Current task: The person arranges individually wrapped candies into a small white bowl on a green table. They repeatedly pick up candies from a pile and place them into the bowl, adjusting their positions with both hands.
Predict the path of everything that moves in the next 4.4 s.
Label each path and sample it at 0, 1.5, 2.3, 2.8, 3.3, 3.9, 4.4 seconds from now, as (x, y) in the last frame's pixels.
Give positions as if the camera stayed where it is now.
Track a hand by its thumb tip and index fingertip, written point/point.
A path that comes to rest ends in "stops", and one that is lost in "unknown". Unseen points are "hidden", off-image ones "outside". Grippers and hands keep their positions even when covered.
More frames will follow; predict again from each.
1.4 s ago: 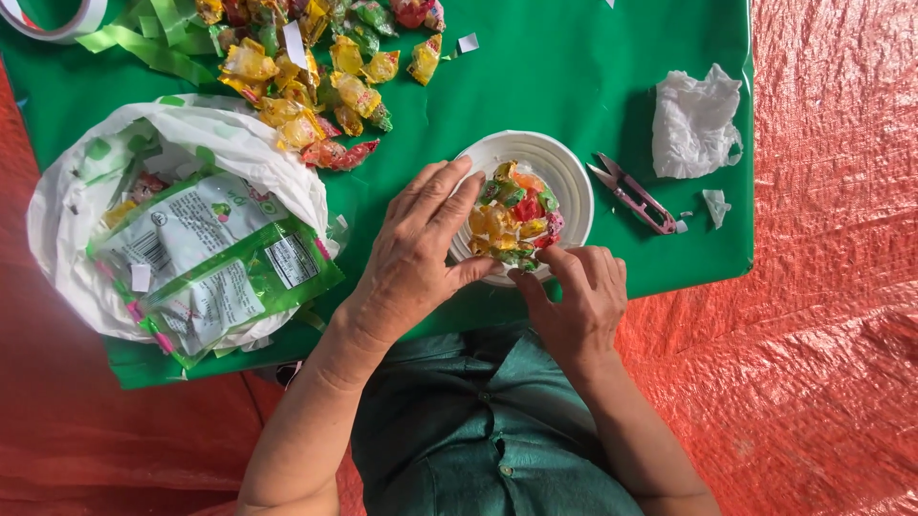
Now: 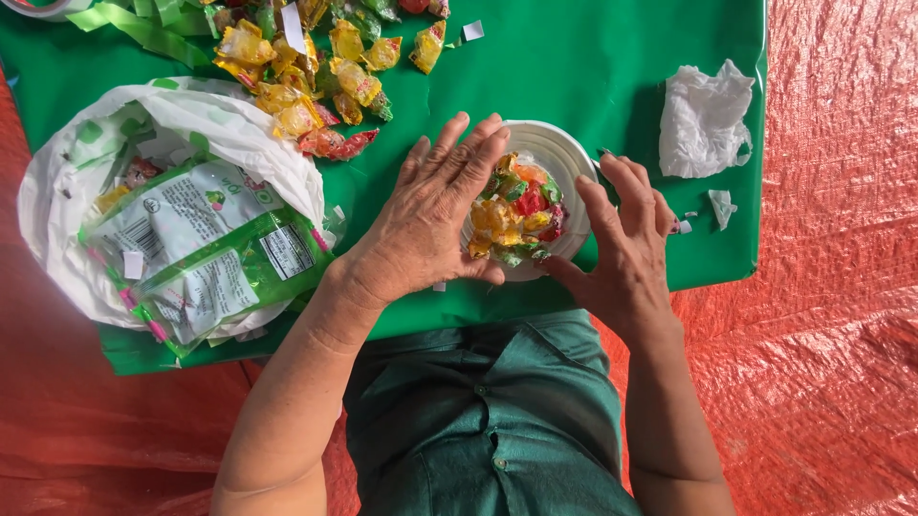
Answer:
green wrapped candy: (516, 254) (516, 254) (531, 233) (532, 235) stops
left hand: (508, 290)/(509, 133) (532, 247)/(529, 134) (533, 256)/(524, 135) (528, 278)/(524, 126) (522, 253)/(522, 126) stops
right hand: (531, 257)/(579, 179) (534, 240)/(574, 222) (535, 241)/(558, 232) (535, 239)/(557, 234) (528, 238)/(558, 231) (528, 241)/(562, 225) (531, 246)/(555, 238)

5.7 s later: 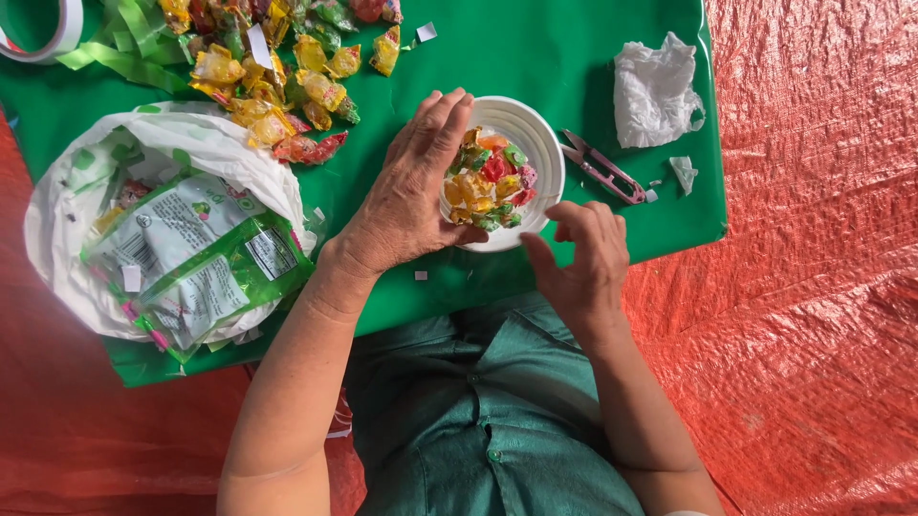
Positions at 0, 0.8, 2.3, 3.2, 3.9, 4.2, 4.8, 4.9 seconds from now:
green wrapped candy: (334, 13) (334, 13) (664, 205) (585, 157) hidden hidden (481, 112) (486, 114)
left hand: (495, 238)/(466, 105) (422, 300)/(411, 275) (455, 264)/(436, 234) (426, 193)/(431, 158) (496, 271)/(425, 150) (500, 257)/(427, 145) (501, 248)/(438, 148) (500, 247)/(437, 143)
right hand: (521, 232)/(550, 217) outside (676, 213)/(662, 192) (589, 169)/(582, 150) (509, 126)/(501, 117) (513, 131)/(497, 118) (502, 131)/(492, 117) (512, 118)/(507, 115)

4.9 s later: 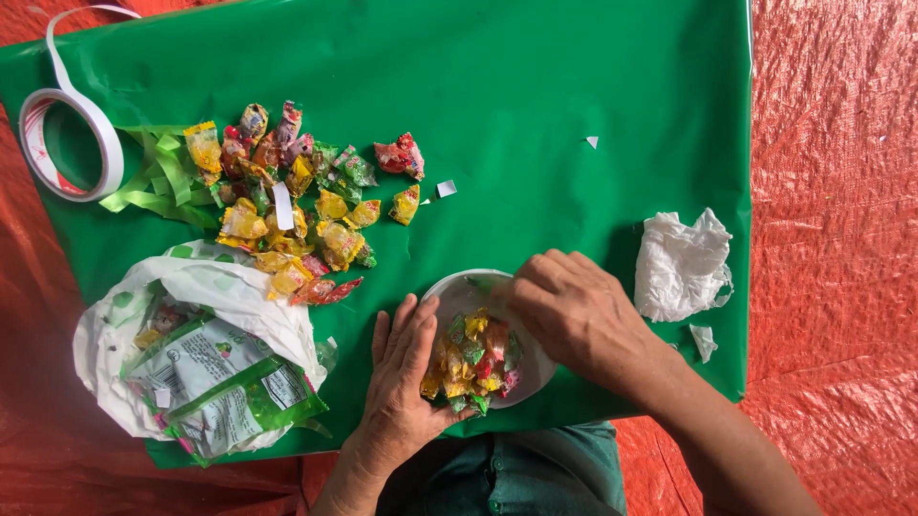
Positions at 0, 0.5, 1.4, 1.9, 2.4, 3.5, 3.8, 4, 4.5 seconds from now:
green wrapped candy: (483, 287) (483, 285) (520, 428) outside (541, 338) (503, 322) stops
left hand: (488, 402)/(430, 321) (475, 419)/(410, 333) (549, 515)/(528, 515) outside/(525, 506) (422, 392)/(409, 383) (429, 370)/(422, 357) (427, 371)/(419, 355) (433, 374)/(416, 342) (485, 403)/(398, 349)
right hand: (508, 298)/(503, 296) (509, 271)/(514, 283) outside outside (544, 341)/(540, 320) (519, 321)/(495, 311) (521, 317)/(515, 311) (515, 319)/(511, 309) (516, 320)/(510, 303)

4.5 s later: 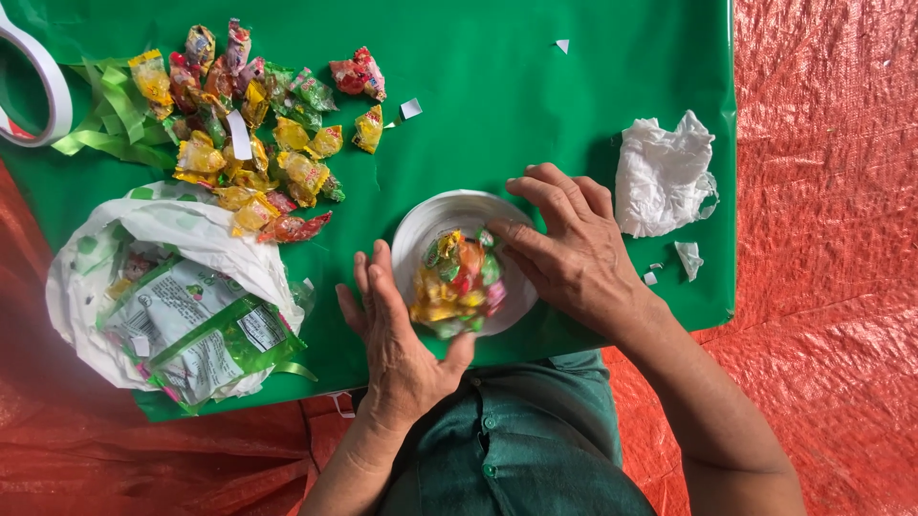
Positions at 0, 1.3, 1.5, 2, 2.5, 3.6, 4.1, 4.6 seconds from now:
yellow wrapped candy: (369, 129) (369, 129) (369, 129) (366, 146) (450, 413) (522, 252) (508, 250) (507, 253)
left hand: (472, 330)/(375, 272) (503, 337)/(399, 241) (498, 332)/(397, 250) (483, 368)/(374, 277) (443, 426)/(451, 406) (448, 327)/(394, 290) (488, 329)/(404, 254) (488, 322)/(412, 249)
right hand: (500, 242)/(492, 224) (521, 234)/(500, 207) (498, 205)/(471, 180) (372, 146)/(360, 131) (480, 433)/(453, 414) (526, 260)/(524, 233) (516, 251)/(512, 237) (509, 252)/(513, 242)

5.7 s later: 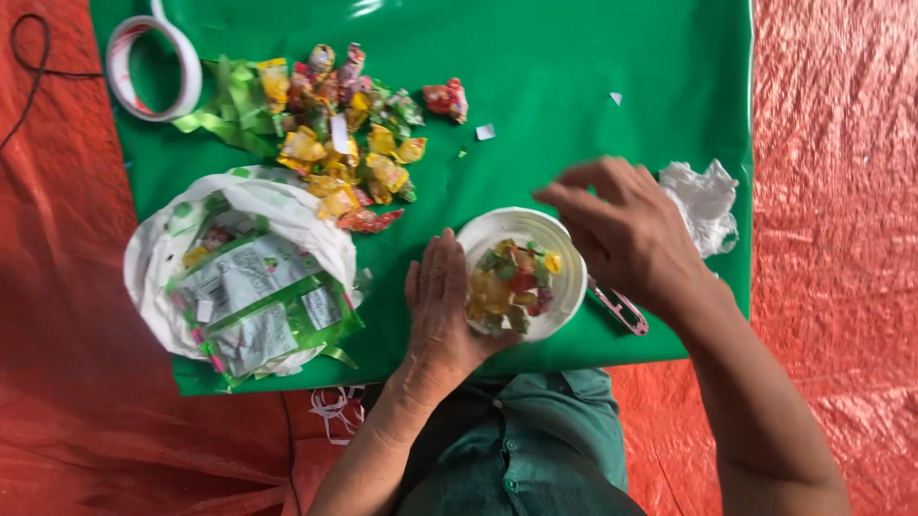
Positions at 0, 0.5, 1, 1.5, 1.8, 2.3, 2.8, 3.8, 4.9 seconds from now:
green wrapped candy: (404, 109) (409, 106) (472, 384) (582, 417) (590, 307) (561, 287) (560, 285) (565, 286) (555, 284)
left hand: (526, 339)/(460, 245) (474, 349)/(400, 280) (478, 407)/(468, 375) (560, 441)/(550, 424) (487, 334)/(456, 328) (503, 321)/(468, 315) (500, 325)/(452, 264) (525, 338)/(458, 250) (531, 353)/(471, 241)
right hand: (559, 207)/(542, 198) (428, 116)/(415, 87) (498, 396)/(479, 397) (583, 432)/(567, 406) (589, 311)/(592, 293) (565, 289)/(569, 274) (569, 290)/(575, 280) (574, 287)/(577, 277) (569, 293)/(570, 282)

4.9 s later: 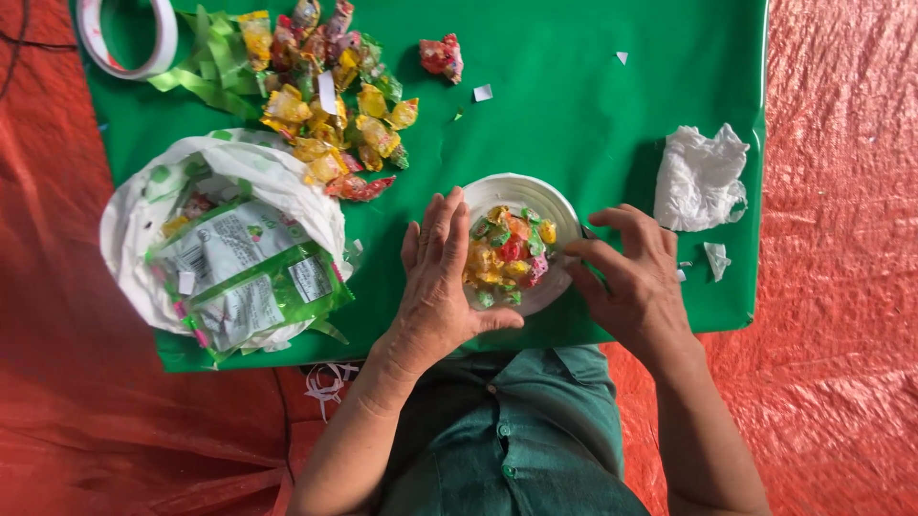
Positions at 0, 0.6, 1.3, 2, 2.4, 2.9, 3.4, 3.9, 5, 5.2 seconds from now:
yellow wrapped candy: (287, 106) (277, 110) (441, 373) (538, 416) (574, 303) (555, 279) (545, 276) stops
left hand: (528, 325)/(465, 205) (286, 125)/(283, 90) (415, 378)/(407, 339) (521, 406)/(520, 401) (485, 325)/(446, 306) (504, 301)/(457, 283) (519, 308)/(442, 218) (536, 317)/(483, 202) (525, 327)/(478, 206) (490, 336)/(445, 226)
right hand: (568, 262)/(569, 250) (652, 271)/(630, 268) (609, 363)/(591, 347) (550, 436)/(532, 406) (577, 309)/(583, 290) (551, 279)/(559, 268) (549, 279)/(559, 269) (553, 276)/(558, 267) (559, 286)/(576, 269) (590, 287)/(595, 279)

